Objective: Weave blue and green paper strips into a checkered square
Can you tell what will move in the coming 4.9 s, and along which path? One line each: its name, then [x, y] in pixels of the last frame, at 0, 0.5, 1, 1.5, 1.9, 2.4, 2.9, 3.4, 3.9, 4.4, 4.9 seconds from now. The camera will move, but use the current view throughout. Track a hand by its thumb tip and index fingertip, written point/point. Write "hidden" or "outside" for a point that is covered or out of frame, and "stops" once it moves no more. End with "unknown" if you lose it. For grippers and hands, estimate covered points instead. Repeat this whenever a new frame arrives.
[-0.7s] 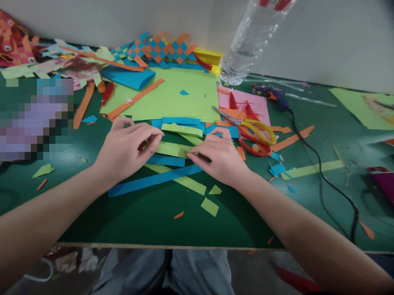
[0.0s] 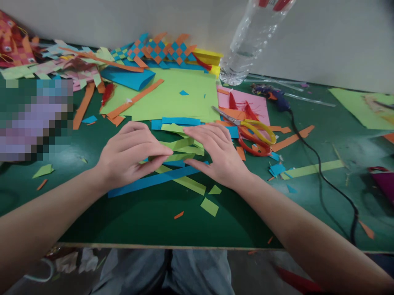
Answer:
folded green paper strip: [179, 146] [178, 153] [174, 158] [169, 162] [166, 163] [163, 159] [172, 162] [172, 157] [172, 147] [170, 144] [174, 145]
left hand: [167, 152]/[171, 160] [161, 148]/[170, 154] [161, 149]/[170, 154] [158, 145]/[170, 153] [155, 144]/[169, 152] [154, 144]/[165, 150] [153, 145]/[163, 149] [159, 141]/[166, 145] [160, 141]/[167, 135] [170, 149]/[169, 137] [164, 143]/[167, 138]
right hand: [183, 159]/[181, 135] [183, 160]/[181, 147] [189, 153]/[185, 154] [181, 167]/[183, 160] [178, 181]/[176, 162] [179, 180]/[178, 160] [182, 169]/[177, 150] [180, 196]/[174, 159] [185, 159]/[187, 165] [188, 154]/[193, 164] [188, 154]/[188, 156]

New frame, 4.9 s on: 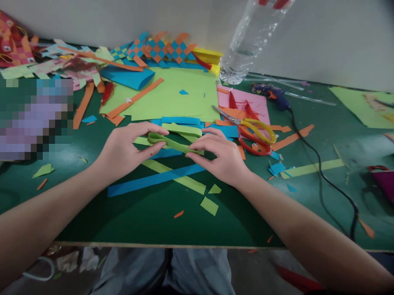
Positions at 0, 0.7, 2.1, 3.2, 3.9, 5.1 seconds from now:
folded green paper strip: [174, 144] [176, 139] [180, 133] [179, 130] [171, 116] [142, 94]
folded blue paper strip: [165, 153] [165, 153] [165, 153] [165, 153] [165, 153] [180, 120]
left hand: [164, 142]/[167, 138] [158, 135]/[162, 128] [157, 133]/[160, 131] [157, 131]/[156, 128] [149, 121]/[145, 119] [117, 103]/[112, 107]
right hand: [188, 153]/[187, 155] [191, 147]/[191, 152] [199, 137]/[197, 143] [208, 132]/[206, 136] [208, 135]/[207, 136] [206, 134]/[193, 136]

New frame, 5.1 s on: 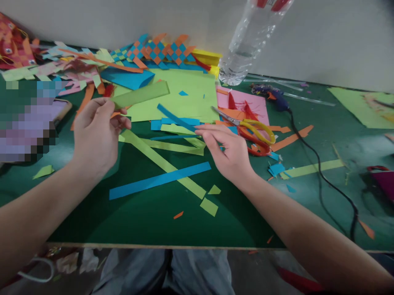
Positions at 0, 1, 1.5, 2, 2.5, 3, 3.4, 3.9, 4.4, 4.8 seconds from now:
folded green paper strip: [140, 95] [161, 123] [172, 131] [174, 132] [175, 133] [177, 134] [178, 137] [180, 140] stops
folded blue paper strip: [179, 120] [210, 120] [202, 127] [203, 126] [203, 126] [201, 127] [193, 127] [191, 129] [179, 130] [169, 155]
left hand: [116, 104]/[111, 108] [133, 114]/[134, 120] [145, 121]/[143, 126] [148, 123]/[144, 129] [149, 125]/[147, 130] [152, 127]/[148, 132] [154, 128]/[150, 135] [156, 132]/[151, 137] [161, 132]/[154, 141] [165, 132]/[155, 133]
right hand: [204, 135]/[191, 137] [207, 128]/[209, 118] [200, 133]/[202, 127] [201, 134]/[202, 129] [201, 134]/[203, 128] [206, 132]/[199, 127] [203, 134]/[190, 128] [204, 132]/[186, 132] [189, 146]/[176, 131] [185, 153]/[171, 139]

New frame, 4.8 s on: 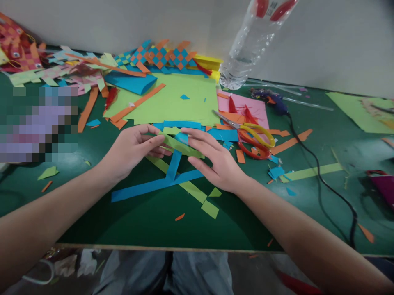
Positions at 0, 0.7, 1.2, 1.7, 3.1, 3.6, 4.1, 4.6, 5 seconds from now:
folded green paper strip: [183, 147] [188, 143] [186, 142] [186, 138] [208, 173] [206, 180] [204, 178] [205, 181] [204, 182]
folded blue paper strip: [175, 161] [176, 154] [174, 162] [165, 149] [170, 174] [170, 186] [170, 181] [171, 184] [172, 187]
left hand: [171, 138]/[161, 139] [164, 132]/[160, 133] [183, 164]/[177, 161] [172, 147]/[162, 143] [178, 174]/[184, 164] [182, 169]/[182, 155] [180, 168]/[180, 157] [182, 171]/[183, 165] [183, 172]/[185, 166]
right hand: [190, 158]/[177, 145] [191, 149]/[192, 149] [190, 149]/[193, 156] [193, 146]/[198, 149] [190, 160]/[186, 153] [187, 169]/[187, 159] [186, 165]/[183, 161] [185, 172]/[190, 162] [184, 180]/[196, 167]

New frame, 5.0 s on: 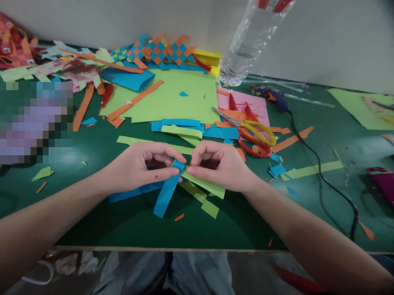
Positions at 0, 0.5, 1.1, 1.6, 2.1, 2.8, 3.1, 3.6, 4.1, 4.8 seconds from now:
folded green paper strip: [204, 184] [207, 185] [209, 189] [206, 188] [204, 188] [206, 195] [201, 190] [194, 181] [190, 173] [194, 170]
folded blue paper strip: [169, 189] [163, 194] [168, 189] [166, 195] [164, 192] [164, 186] [162, 179] [156, 172] [153, 170] [155, 173]
folded green paper strip: [182, 131] [182, 131] [182, 131] [182, 131] [182, 131] [182, 131] [182, 131] [182, 131] [183, 129] [197, 117]
left hand: [181, 173]/[183, 167] [179, 175]/[185, 155] [185, 171]/[177, 176] [184, 177]/[179, 180] [185, 179]/[176, 188] [183, 172]/[180, 174] [182, 167]/[179, 170] [172, 161]/[172, 160] [171, 156]/[164, 156] [175, 158]/[166, 158]
right hand: [182, 182]/[196, 168] [181, 180]/[190, 166] [180, 182]/[192, 178] [181, 175]/[187, 176] [180, 176]/[189, 172] [182, 173]/[190, 172] [186, 163]/[191, 168] [206, 140]/[204, 143] [202, 142]/[195, 139] [213, 132]/[211, 131]

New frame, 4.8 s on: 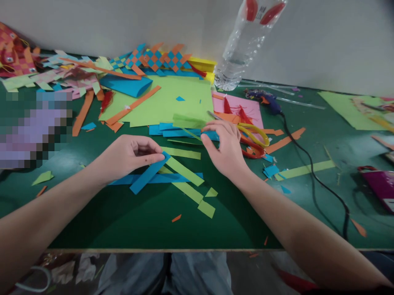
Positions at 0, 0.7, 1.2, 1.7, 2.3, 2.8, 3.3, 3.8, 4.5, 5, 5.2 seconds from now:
folded green paper strip: [188, 122] [188, 124] [186, 123] [185, 123] [185, 124] [184, 123] [184, 126] [184, 122] [189, 121] [192, 127] [193, 130]
folded blue paper strip: hidden hidden hidden hidden hidden [217, 135] [214, 135] [214, 133] [208, 134] [194, 120] [198, 140]
right hand: [203, 135]/[202, 135] [194, 142]/[194, 141] [191, 146]/[188, 135] [190, 145]/[193, 136] [191, 146]/[193, 140] [199, 141]/[193, 141] [197, 145]/[191, 146] [198, 146]/[189, 143] [199, 142]/[192, 139] [205, 131]/[201, 127] [214, 129]/[212, 134]

